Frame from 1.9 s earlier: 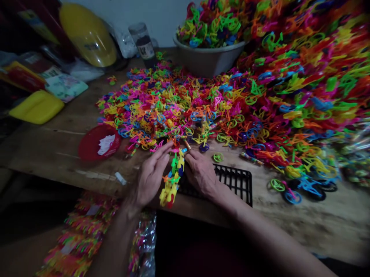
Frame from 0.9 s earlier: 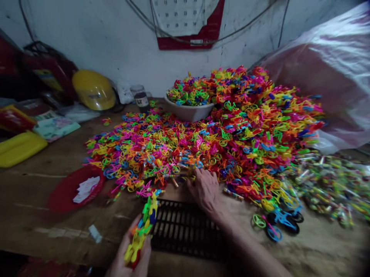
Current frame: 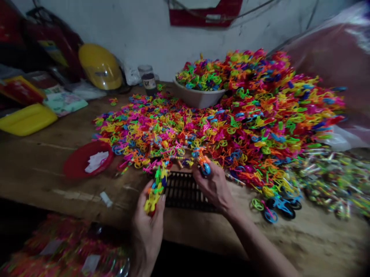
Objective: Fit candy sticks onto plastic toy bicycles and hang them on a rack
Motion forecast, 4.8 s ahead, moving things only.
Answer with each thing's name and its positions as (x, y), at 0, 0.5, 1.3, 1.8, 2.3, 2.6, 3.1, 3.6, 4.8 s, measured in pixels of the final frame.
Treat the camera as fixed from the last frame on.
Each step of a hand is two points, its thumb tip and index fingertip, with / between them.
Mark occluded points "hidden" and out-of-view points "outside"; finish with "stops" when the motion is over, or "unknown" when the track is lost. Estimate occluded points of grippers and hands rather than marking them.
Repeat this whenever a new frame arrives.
orange toy bicycle with blue wheels: (202, 162) (182, 200) (175, 194) (170, 186) (171, 193) stops
left hand: (165, 193)/(153, 182) (161, 201)/(157, 185) (177, 192)/(155, 167) (171, 185)/(165, 162) unknown
right hand: (196, 169)/(197, 173) (183, 205)/(179, 207) (175, 207)/(172, 204) (175, 205)/(169, 194) (189, 172)/(182, 174) (178, 184)/(175, 184) (176, 177)/(177, 182) (178, 159)/(177, 159) (202, 188)/(199, 185)

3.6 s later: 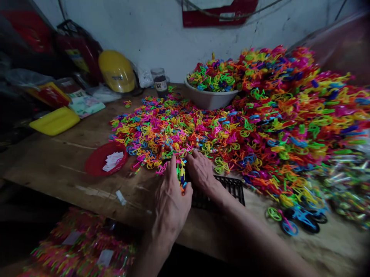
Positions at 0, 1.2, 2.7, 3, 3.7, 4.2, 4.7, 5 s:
orange toy bicycle with red wheel: hidden (208, 186) (185, 174) (184, 173) (184, 177) stops
orange and pink toy bicycle with blue wheels: hidden hidden hidden hidden (189, 156) (200, 177) (214, 182) (194, 200)
left hand: (186, 182)/(173, 158) (181, 176)/(171, 158) (187, 193)/(173, 167) (186, 171)/(175, 148) (180, 176)/(180, 158) (187, 173)/(180, 152) (183, 184)/(175, 164) (180, 185)/(175, 164)
right hand: (189, 162)/(188, 161) (214, 192)/(210, 189) (188, 175)/(188, 180) (190, 177)/(186, 178) (195, 161)/(197, 164) (212, 188)/(210, 191) (209, 191)/(208, 189) (195, 205)/(190, 203)

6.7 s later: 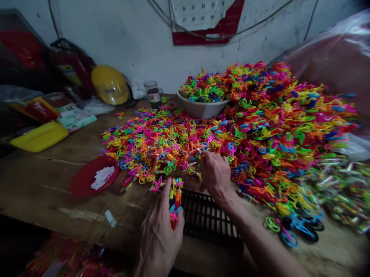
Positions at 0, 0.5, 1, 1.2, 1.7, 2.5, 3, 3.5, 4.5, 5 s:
orange toy bicycle with red and blue wheels: hidden (203, 202) (204, 199) (192, 193) (183, 197) (185, 204) stops
pink toy bicycle with yellow wheels: hidden hidden hidden hidden hidden hidden (202, 174) (206, 191) (199, 219) (203, 215)
orange toy bicycle with yellow wheels: hidden hidden hidden hidden hidden hidden (156, 158) (159, 166) (169, 187) (173, 189)
left hand: (177, 208)/(170, 181) (187, 208)/(169, 178) (180, 186)/(186, 181) (176, 187)/(185, 178) (176, 186)/(184, 179) (165, 168)/(160, 167) (162, 169)/(164, 167) unknown
right hand: (202, 162)/(201, 162) (215, 207)/(209, 203) (203, 202)/(199, 199) (195, 198)/(188, 191) (188, 197)/(185, 198) (192, 168)/(188, 168) (205, 180)/(205, 180) (213, 201)/(212, 201) (208, 223)/(205, 219) (211, 224)/(206, 218)

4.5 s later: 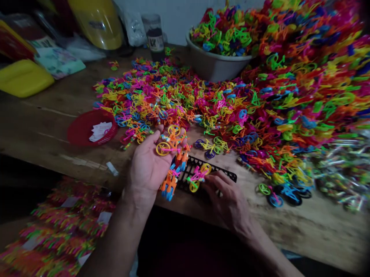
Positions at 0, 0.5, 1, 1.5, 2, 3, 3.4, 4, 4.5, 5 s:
pink toy bicycle with yellow wheels: (198, 176) (202, 173) (210, 176) (203, 191) (203, 183) (189, 186) (184, 186) stops
orange toy bicycle with yellow wheels: (171, 143) (175, 145) (175, 146) (176, 146) (176, 146) (175, 146) (173, 146) (165, 153) (174, 140) (178, 141)
yellow toy bicycle with green handlebars: hidden hidden hidden hidden hidden hidden hidden (210, 126) (210, 129) (203, 160)
left hand: (161, 132)/(166, 127) (164, 135)/(168, 129) (163, 135)/(168, 130) (165, 136)/(168, 133) (165, 135)/(168, 132) (164, 136)/(168, 133) (163, 137)/(168, 130) (154, 146)/(160, 136) (165, 134)/(168, 127) (167, 132)/(173, 128)
right hand: (206, 181)/(203, 177) (208, 182)/(204, 177) (212, 184)/(213, 183) (219, 198)/(209, 185) (197, 185)/(196, 188) (193, 190)/(188, 192) (207, 176)/(200, 168) (216, 138)/(213, 139) (216, 137)/(214, 136) (210, 168)/(207, 163)

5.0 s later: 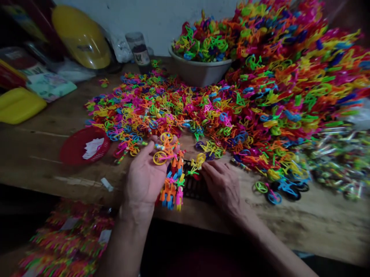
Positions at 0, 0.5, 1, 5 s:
yellow toy bicycle with green handlebars: (197, 165) (211, 177) (195, 159) hidden
right hand: (204, 172)/(201, 167) (216, 175)/(212, 172) (191, 164)/(192, 170) unknown

